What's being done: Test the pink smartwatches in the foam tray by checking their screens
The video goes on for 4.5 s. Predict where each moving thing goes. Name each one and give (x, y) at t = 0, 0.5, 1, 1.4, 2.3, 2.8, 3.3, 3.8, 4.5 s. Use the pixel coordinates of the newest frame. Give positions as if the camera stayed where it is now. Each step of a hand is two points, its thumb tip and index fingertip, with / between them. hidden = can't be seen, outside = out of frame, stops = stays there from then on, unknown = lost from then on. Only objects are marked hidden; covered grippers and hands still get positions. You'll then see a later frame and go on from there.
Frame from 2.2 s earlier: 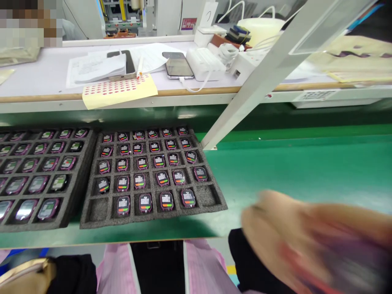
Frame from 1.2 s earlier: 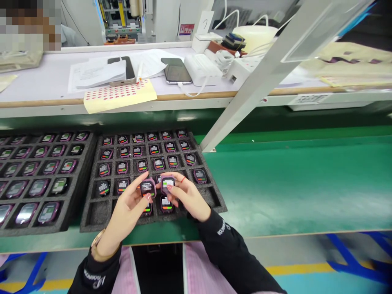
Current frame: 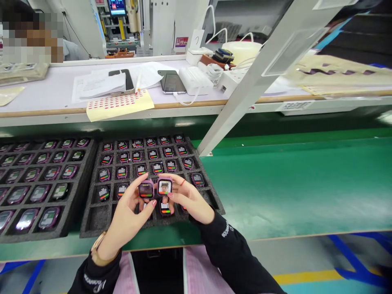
pink smartwatch: (146, 189) (147, 190) (147, 190) (147, 191) (147, 194) (139, 196) (102, 216) (97, 217) (97, 217)
pink smartwatch: (165, 187) (165, 187) (164, 187) (164, 189) (163, 192) (173, 192) (204, 200) stops
left hand: (155, 197)/(145, 174) (156, 197)/(146, 174) (152, 194)/(145, 175) (152, 193)/(147, 176) (151, 195)/(149, 180) (141, 199)/(139, 186) (98, 211)/(102, 206) (120, 225)/(117, 215) (122, 229)/(119, 220)
right hand: (165, 195)/(159, 176) (165, 196)/(159, 177) (162, 195)/(158, 177) (162, 193)/(157, 179) (162, 195)/(157, 181) (174, 192)/(169, 180) (202, 193)/(197, 192) (208, 216)/(194, 202) (179, 220)/(164, 210)

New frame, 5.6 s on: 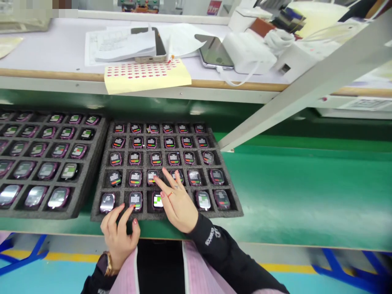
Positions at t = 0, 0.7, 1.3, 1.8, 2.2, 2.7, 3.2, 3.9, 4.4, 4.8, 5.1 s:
left hand: (132, 216)/(131, 207) (131, 218)/(129, 211) (131, 219)/(132, 211) (131, 218)/(133, 207) (123, 205)/(123, 199) (126, 205)/(125, 197) (127, 204)/(126, 196) (126, 204)/(124, 196) (122, 203)/(120, 197) (120, 192)/(117, 183) (121, 194)/(118, 185)
right hand: (163, 193)/(152, 180) (138, 195)/(132, 184) (141, 196)/(128, 184) (176, 194)/(161, 184) (190, 191)/(174, 182) (197, 189)/(183, 178) (207, 190)/(193, 179) (235, 178)/(219, 169) (220, 160)/(208, 152) (216, 163)/(202, 160) (219, 164)/(206, 158)

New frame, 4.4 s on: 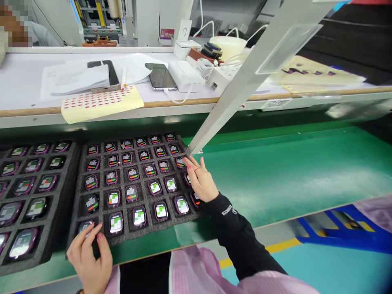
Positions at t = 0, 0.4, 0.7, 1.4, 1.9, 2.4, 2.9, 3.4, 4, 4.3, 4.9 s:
left hand: (100, 231)/(98, 225) (98, 219)/(94, 210) (99, 221)/(96, 212) (97, 223)/(97, 214) (95, 224)/(94, 214) (96, 223)/(89, 211) (100, 220)/(91, 207) (99, 222)/(90, 209) (97, 222)/(90, 209) (97, 222)/(92, 208) (99, 220)/(91, 207)
right hand: (188, 167)/(179, 160) (185, 170)/(176, 168) (188, 170)/(179, 166) (162, 177)/(153, 171) (134, 190)/(132, 175) (125, 196)/(118, 185) (143, 210)/(127, 200) (119, 194)/(110, 185) (100, 197)/(91, 188) (98, 184)/(90, 171) (116, 178)/(118, 164)

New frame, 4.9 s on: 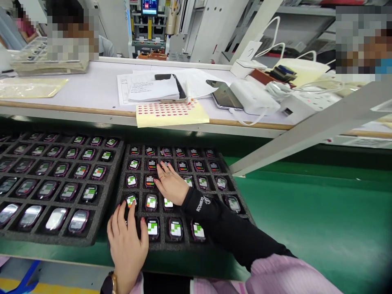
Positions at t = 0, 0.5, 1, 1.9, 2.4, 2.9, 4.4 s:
left hand: (140, 217)/(134, 203) (140, 217)/(134, 203) (142, 212)/(135, 199) (143, 212)/(142, 203) (142, 213)/(143, 204) (142, 212)/(143, 206) (184, 186)/(181, 204)
right hand: (155, 180)/(157, 166) (158, 191)/(157, 175) (173, 184)/(175, 170) (206, 175)/(214, 166) (215, 174)/(204, 161) (222, 176)/(216, 164) (224, 154)/(213, 148)

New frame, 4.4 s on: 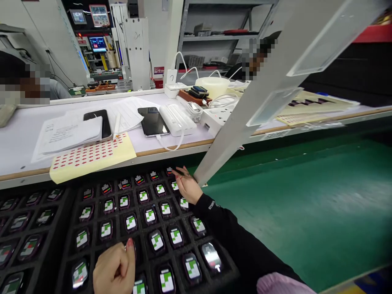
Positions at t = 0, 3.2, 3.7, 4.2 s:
right hand: (177, 176)/(169, 171) (120, 191)/(115, 189) (101, 199)/(98, 195) (100, 204)/(97, 197)

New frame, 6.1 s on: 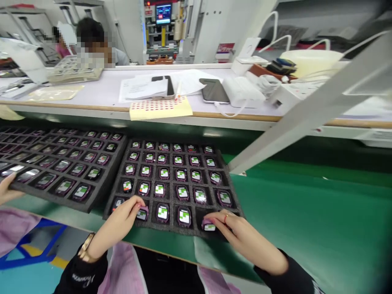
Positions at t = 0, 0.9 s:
pink smartwatch: (141, 213) (182, 154)
pink smartwatch: (209, 225) (205, 160)
left hand: (140, 202)/(144, 208) (186, 153)/(187, 143)
right hand: (212, 218)/(204, 222) (209, 149)/(192, 149)

